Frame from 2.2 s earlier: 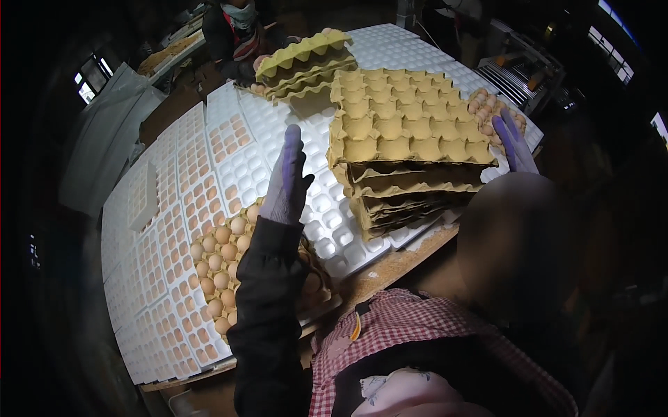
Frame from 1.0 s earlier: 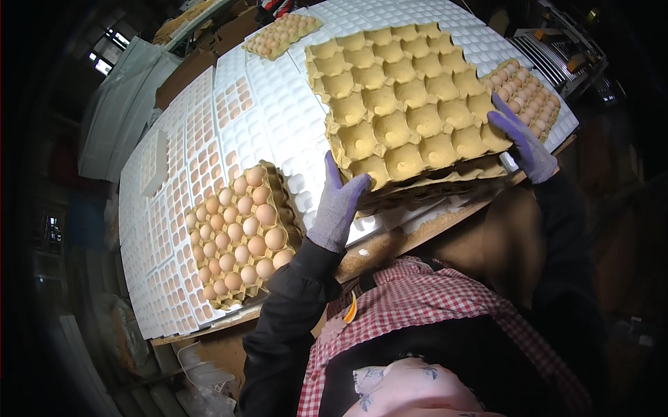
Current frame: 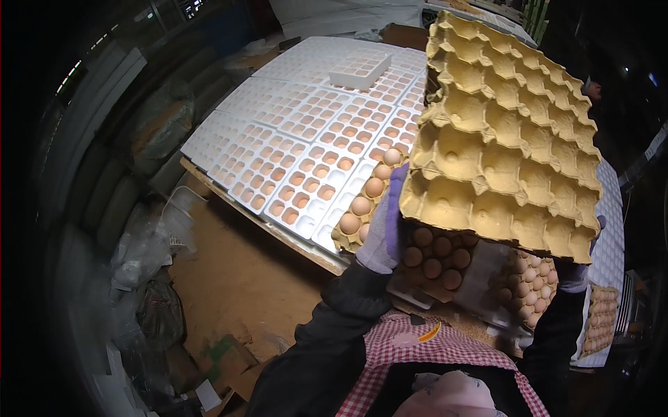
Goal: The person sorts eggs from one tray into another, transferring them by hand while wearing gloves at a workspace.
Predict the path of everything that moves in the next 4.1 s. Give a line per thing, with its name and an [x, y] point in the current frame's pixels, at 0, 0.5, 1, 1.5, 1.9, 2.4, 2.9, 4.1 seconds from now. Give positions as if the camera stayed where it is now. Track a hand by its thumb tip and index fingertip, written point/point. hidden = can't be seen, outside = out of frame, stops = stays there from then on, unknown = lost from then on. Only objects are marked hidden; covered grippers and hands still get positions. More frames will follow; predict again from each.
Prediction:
stack of empty cardboard egg trays: [503, 141] [266, 138] stops
yellow cardboard egg tray: [402, 219] [402, 219] [415, 223] [460, 230] [460, 239] [468, 241] [462, 238] [462, 238]
handful of brown eggs: hidden hidden hidden hidden hidden [409, 255] [391, 252] [339, 224]
handful of brown eggs: hidden hidden hidden hidden hidden [488, 284] [479, 271] [364, 231]
left hand: [415, 210]/[410, 177] [223, 171]/[235, 173] [361, 183]/[379, 192] [391, 194]/[403, 199] [410, 207]/[419, 212] [403, 258]/[406, 226] [407, 258]/[408, 235] [340, 229]/[337, 212]
right hand: [552, 229]/[568, 205] [355, 126]/[356, 112] [469, 246]/[464, 231] [524, 249]/[516, 232] [541, 239]/[549, 229] [534, 236]/[533, 222] [476, 272]/[472, 256] [353, 234]/[355, 219]

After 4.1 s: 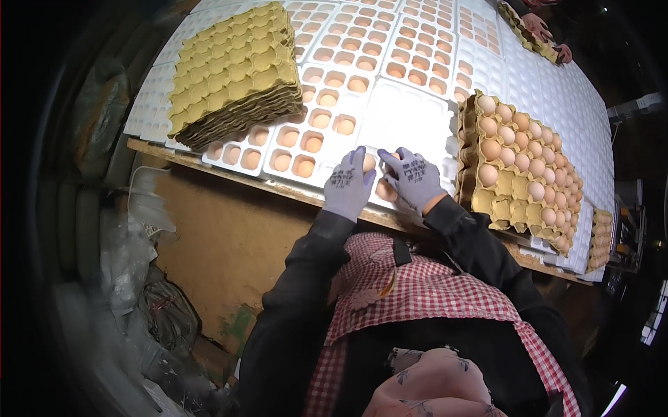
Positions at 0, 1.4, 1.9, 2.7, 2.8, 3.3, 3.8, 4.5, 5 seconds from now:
handful of brown eggs: hidden [481, 110] [375, 111] hidden hidden hidden hidden hidden hidden
handful of brown eggs: hidden [519, 105] [421, 102] hidden hidden hidden hidden hidden hidden
handful of brown eggs: hidden hidden hidden [484, 109] [484, 109] [520, 141] [508, 142] [342, 150] hidden
handful of brown eggs: hidden hidden hidden hidden hidden [530, 132] [541, 131] [526, 95] [483, 79]
left hand: [370, 169]/[359, 149] [477, 134]/[482, 110] [393, 120]/[383, 104] [450, 122]/[448, 98] [465, 117]/[469, 92] [522, 136]/[519, 125] [513, 173]/[509, 148] [342, 147]/[331, 132] [330, 190]/[324, 170]
right hand: [388, 174]/[385, 154] [507, 125]/[505, 101] [422, 121]/[420, 107] [534, 111]/[524, 78] [537, 127]/[527, 96] [534, 132]/[528, 114] [543, 146]/[538, 129] [525, 111]/[522, 90] [484, 86]/[481, 77]

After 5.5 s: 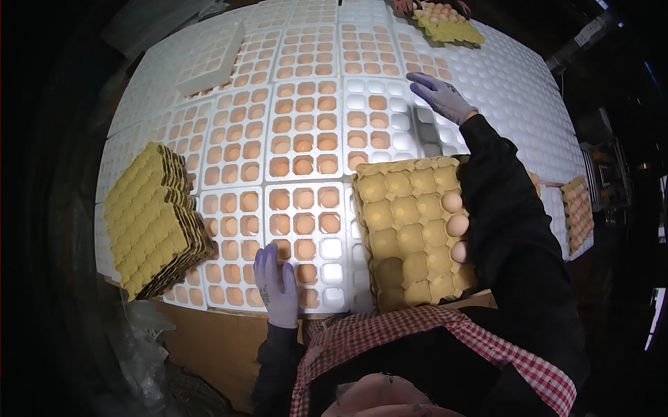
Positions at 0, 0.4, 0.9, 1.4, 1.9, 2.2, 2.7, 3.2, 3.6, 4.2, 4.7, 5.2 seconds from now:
yellow cardboard egg tray: [423, 229] [423, 229] [423, 229] [423, 229] [423, 229] [423, 229] [423, 229] [423, 229] [423, 229] [423, 229] [423, 229] [425, 214]
handful of brown eggs: hidden [453, 202] [452, 223] [463, 242] [394, 126] hidden hidden hidden hidden hidden hidden hidden
handful of brown eggs: hidden [482, 171] [484, 191] [473, 188] [434, 132] hidden hidden hidden hidden hidden hidden hidden
handful of brown eggs: hidden hidden hidden hidden hidden hidden [478, 216] [482, 243] [480, 250] [357, 100] [382, 74] hidden
handful of brown eggs: hidden hidden hidden hidden hidden hidden [495, 217] [496, 240] [500, 253] [393, 78] hidden hidden
left hand: [288, 267]/[274, 248] [457, 207]/[463, 188] [460, 232]/[458, 208] [466, 259]/[462, 234] [406, 135]/[404, 126] [411, 99]/[407, 92] [480, 214]/[482, 200] [483, 243]/[486, 218] [490, 276]/[483, 254] [363, 110]/[356, 96] [385, 77]/[382, 69] [382, 94]/[383, 84]
right hand: [412, 92]/[410, 83] [479, 175]/[481, 157] [483, 201]/[484, 178] [474, 206]/[473, 189] [431, 138]/[424, 124] [415, 106]/[412, 101] [492, 214]/[490, 199] [494, 245]/[495, 227] [502, 267]/[503, 248] [387, 94]/[392, 83] [420, 83]/[415, 73] [474, 244]/[467, 204]

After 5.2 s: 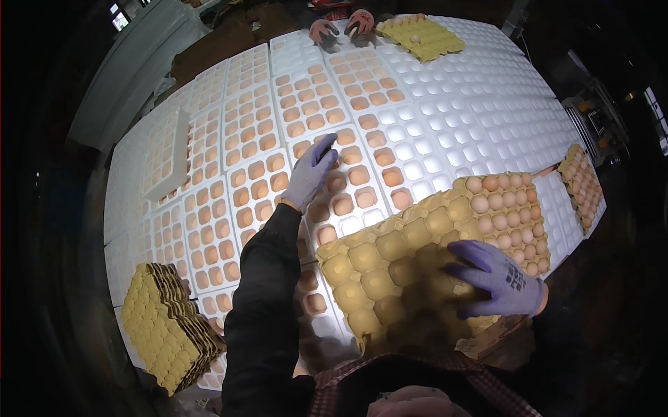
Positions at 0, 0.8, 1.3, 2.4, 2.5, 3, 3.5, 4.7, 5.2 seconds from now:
yellow cardboard egg tray: [409, 276] [140, 320] [147, 324] stops
yellow cardboard egg tray: hidden [383, 344] [417, 289] [524, 226] stops
handful of brown eggs: hidden hidden hidden [510, 285] [507, 287] [524, 278] [531, 252] hidden hidden
handful of brown eggs: hidden hidden hidden [560, 268] [547, 271] [540, 248] [553, 221] hidden hidden
handful of brown eggs: hidden hidden hidden hidden hidden hidden hidden [514, 257] [501, 217]
handful of brown eggs: hidden hidden hidden hidden hidden hidden hidden [528, 233] [529, 207]
left hand: [335, 155]/[335, 140] [172, 372]/[168, 360] [369, 305]/[355, 281] [511, 294]/[514, 266] [507, 300]/[514, 277] [528, 289]/[530, 268] [527, 274]/[529, 259] [505, 276]/[509, 246] [498, 250]/[503, 225]
right hand: [463, 303]/[448, 264] [416, 300]/[397, 282] [468, 267]/[465, 252] [554, 275]/[558, 250] [544, 287]/[543, 272] [543, 259]/[537, 242] [547, 241]/[547, 218] [528, 240]/[522, 221] [532, 216]/[521, 195]

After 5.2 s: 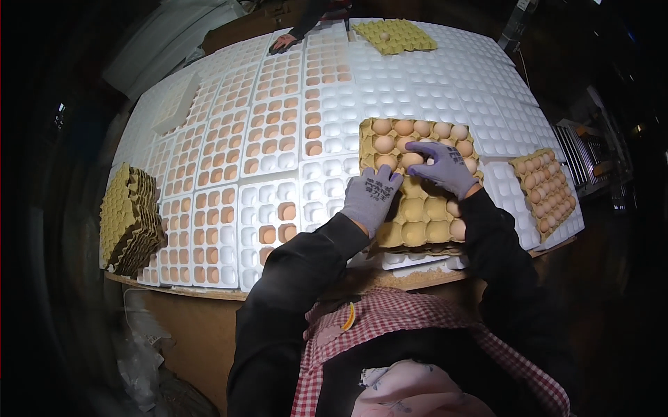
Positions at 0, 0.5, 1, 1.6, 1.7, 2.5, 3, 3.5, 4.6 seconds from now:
handful of brown eggs: [385, 167] [389, 151] [255, 218] hidden hidden hidden hidden hidden hidden
handful of brown eggs: [416, 160] [435, 150] [277, 191] hidden hidden hidden hidden hidden hidden
handful of brown eggs: hidden hidden hidden hidden hidden [381, 114] [308, 174] [297, 130] hidden
handful of brown eggs: hidden hidden hidden hidden [432, 148] [424, 120] [333, 157] [345, 131] hidden
left hand: [383, 202]/[388, 176] [390, 163]/[383, 148] [262, 218]/[251, 210] [314, 174]/[304, 152] [370, 163]/[368, 135] [393, 132]/[394, 119] [320, 179]/[312, 165] [303, 129]/[298, 121] [452, 154]/[454, 135]
right hand: [417, 166]/[410, 148] [431, 170]/[430, 145] [278, 199]/[271, 191] [394, 147]/[380, 127] [428, 157]/[416, 136] [426, 140]/[423, 114] [337, 167]/[337, 156] [332, 125]/[334, 120] [485, 146]/[482, 138]

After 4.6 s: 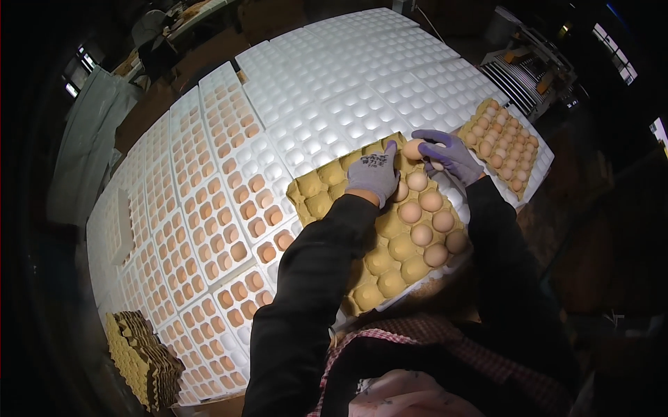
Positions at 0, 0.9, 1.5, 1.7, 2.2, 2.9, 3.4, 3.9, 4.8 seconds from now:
yellow cardboard egg tray: [381, 221] [381, 221] [381, 221] [381, 221] [381, 221] [381, 221] [381, 221] [381, 221] [356, 221]
handful of brown eggs: [395, 179] [285, 201] [249, 145] hidden hidden hidden hidden hidden hidden
handful of brown eggs: [416, 150] [287, 174] hidden hidden hidden hidden hidden hidden hidden
handful of brown eggs: hidden hidden hidden hidden [407, 207] [435, 249] [268, 282] [291, 287] hidden
handful of brown eggs: hidden hidden hidden hidden [478, 195] [457, 227] [292, 237] [303, 260] hidden
left hand: [395, 168]/[388, 144] [300, 203]/[287, 191] [257, 136]/[252, 129] [261, 142]/[255, 133] [408, 208]/[406, 192] [440, 262]/[430, 240] [283, 280]/[268, 269] [303, 287]/[294, 273] [277, 292]/[267, 279]
right hand: [427, 146]/[419, 134] [291, 178]/[293, 168] [264, 133]/[258, 127] [349, 114]/[343, 105] [463, 195]/[459, 176] [467, 248]/[453, 223] [302, 245]/[292, 235] [306, 268]/[305, 260] [404, 283]/[374, 278]

